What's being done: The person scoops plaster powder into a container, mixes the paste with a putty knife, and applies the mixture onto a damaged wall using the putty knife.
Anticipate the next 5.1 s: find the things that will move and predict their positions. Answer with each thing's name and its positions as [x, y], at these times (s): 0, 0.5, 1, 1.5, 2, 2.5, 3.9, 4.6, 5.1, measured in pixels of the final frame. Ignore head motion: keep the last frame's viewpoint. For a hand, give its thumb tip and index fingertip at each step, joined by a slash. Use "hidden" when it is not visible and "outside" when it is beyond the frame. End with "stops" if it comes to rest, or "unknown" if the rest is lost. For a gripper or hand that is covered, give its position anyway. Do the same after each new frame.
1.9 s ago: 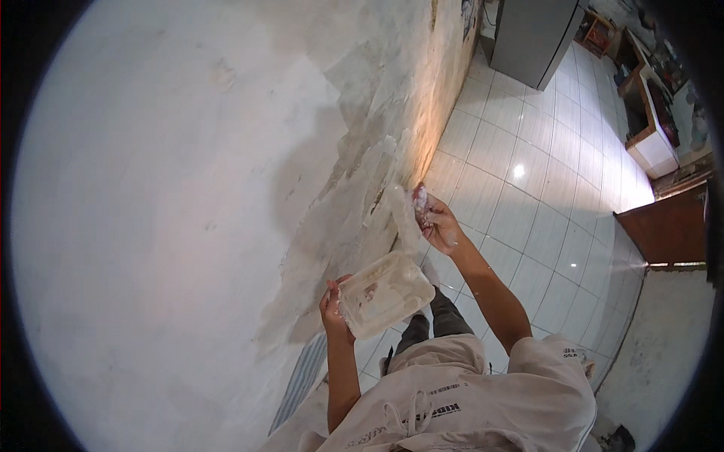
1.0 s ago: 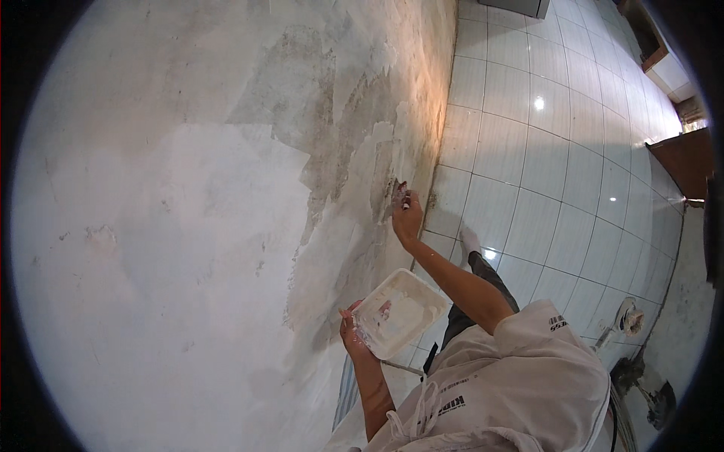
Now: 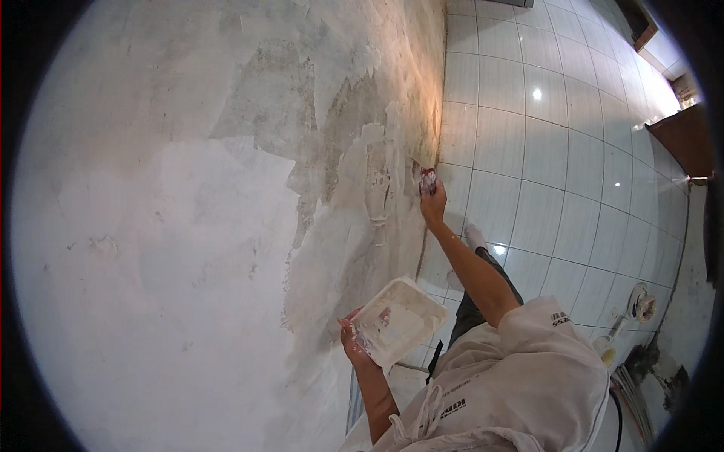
white rectangular plastic container: [397, 323] [398, 325] [401, 326] [393, 317] [380, 307] [378, 313] [386, 314] [381, 321] [382, 324]
plaster-covered putty knife: [425, 179] [389, 190] [390, 166] [379, 223] [385, 220] [420, 217] [380, 190] [414, 204] [393, 220]
left hand: [339, 321]/[358, 311] [340, 324]/[359, 312] [345, 325]/[365, 315] [342, 321]/[359, 306] [339, 323]/[352, 304] [340, 327]/[357, 308] [349, 328]/[366, 312] [346, 336]/[365, 317] [345, 338]/[364, 318]
right hand: [421, 185]/[426, 180] [407, 206]/[401, 189] [412, 181]/[401, 167] [397, 233]/[387, 222] [400, 232]/[392, 221] [417, 221]/[417, 215] [375, 207]/[376, 193] [415, 214]/[414, 211] [392, 232]/[391, 228]

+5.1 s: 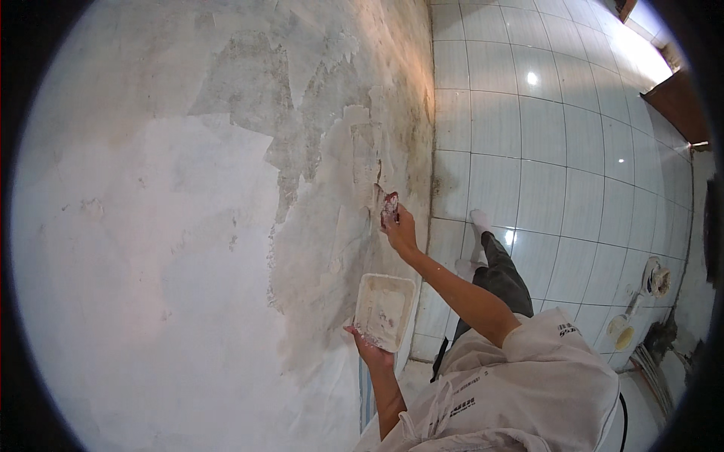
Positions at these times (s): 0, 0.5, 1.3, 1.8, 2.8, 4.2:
plaster-covered putty knife: [388, 205] [395, 146] [372, 229] [400, 172] [369, 170] [384, 211]
right hand: [388, 217]/[387, 213] [404, 156]/[405, 144] [390, 233]/[380, 223] [401, 179]/[401, 175] [371, 185]/[368, 172] [390, 223]/[382, 213]

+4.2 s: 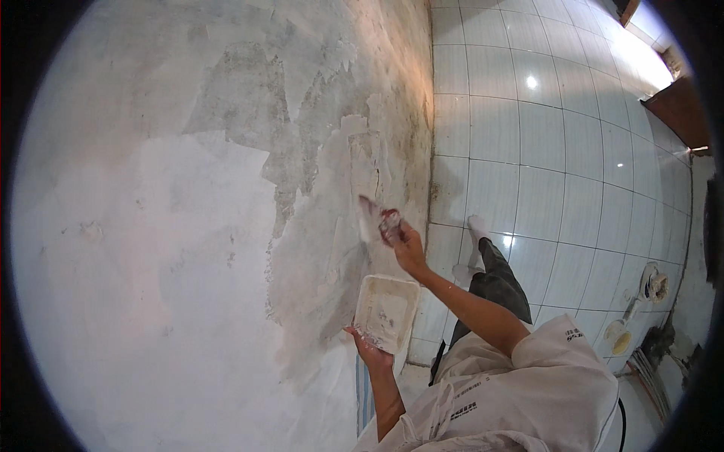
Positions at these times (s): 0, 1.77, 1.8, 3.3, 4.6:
plaster-covered putty knife: [384, 219] [396, 170] [397, 169] [388, 163] [411, 213]
right hand: [389, 232]/[382, 221] [400, 180]/[398, 180] [399, 177]/[398, 178] [402, 175]/[396, 165] [408, 221]/[405, 209]

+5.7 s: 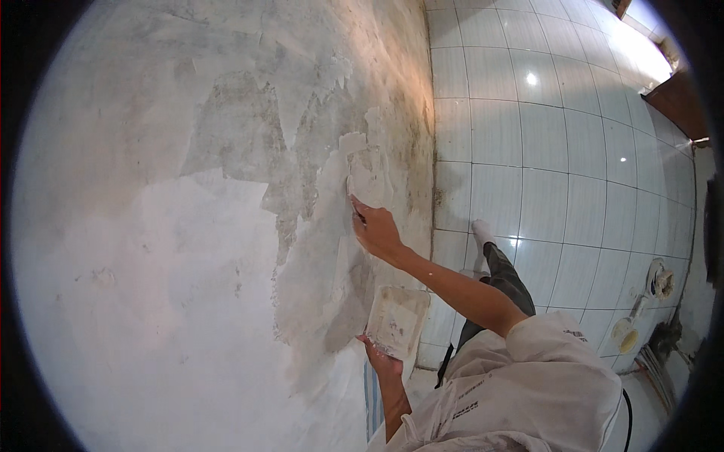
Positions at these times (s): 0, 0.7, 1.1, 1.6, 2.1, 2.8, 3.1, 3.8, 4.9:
white rectangular plastic container: [397, 322] [394, 313] [398, 306] [400, 313] [398, 320] [397, 324] [393, 328] [393, 336] [382, 348]
plaster-covered putty knife: [354, 201] [385, 188] [391, 223] [386, 191] [351, 202] [398, 211] [389, 226] [378, 233] [370, 232]
left hand: [359, 337]/[377, 318] [354, 326]/[372, 309] [357, 318]/[377, 302] [362, 328]/[381, 309] [360, 337]/[378, 318] [359, 339]/[376, 320] [356, 344]/[372, 322] [355, 351]/[372, 331] [348, 362]/[365, 340]
right hand: [357, 218]/[352, 197] [405, 206]/[394, 188] [408, 235]/[398, 220] [385, 203]/[387, 200] [354, 220]/[359, 199] [396, 220]/[396, 211] [391, 237]/[389, 227] [377, 240]/[379, 226] [387, 243]/[378, 234]

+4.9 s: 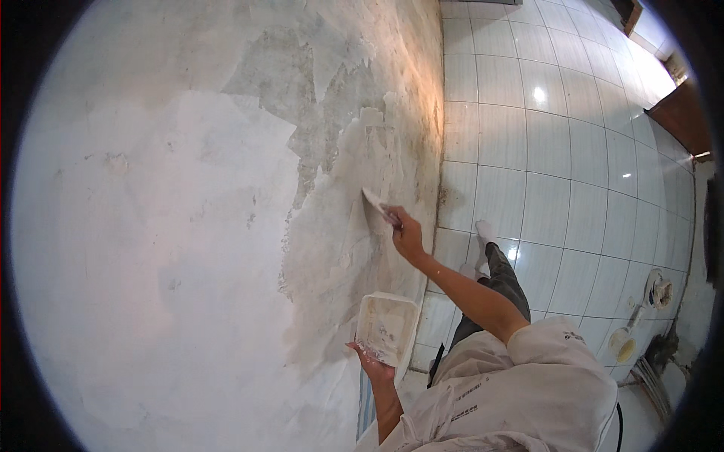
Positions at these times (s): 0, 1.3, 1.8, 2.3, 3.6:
white rectangular plastic container: [386, 331] [390, 328] [394, 315] [392, 304] [402, 302]
plaster-covered putty knife: [381, 208] [418, 241] [418, 162] [388, 175] [387, 210]
left hand: [349, 343]/[368, 322] [353, 340]/[371, 321] [355, 326]/[374, 308] [350, 313]/[371, 298] [360, 309]/[379, 295]
right hand: [397, 221]/[389, 210] [411, 251]/[414, 238] [419, 165]/[419, 168] [388, 190]/[390, 169] [393, 230]/[390, 209]

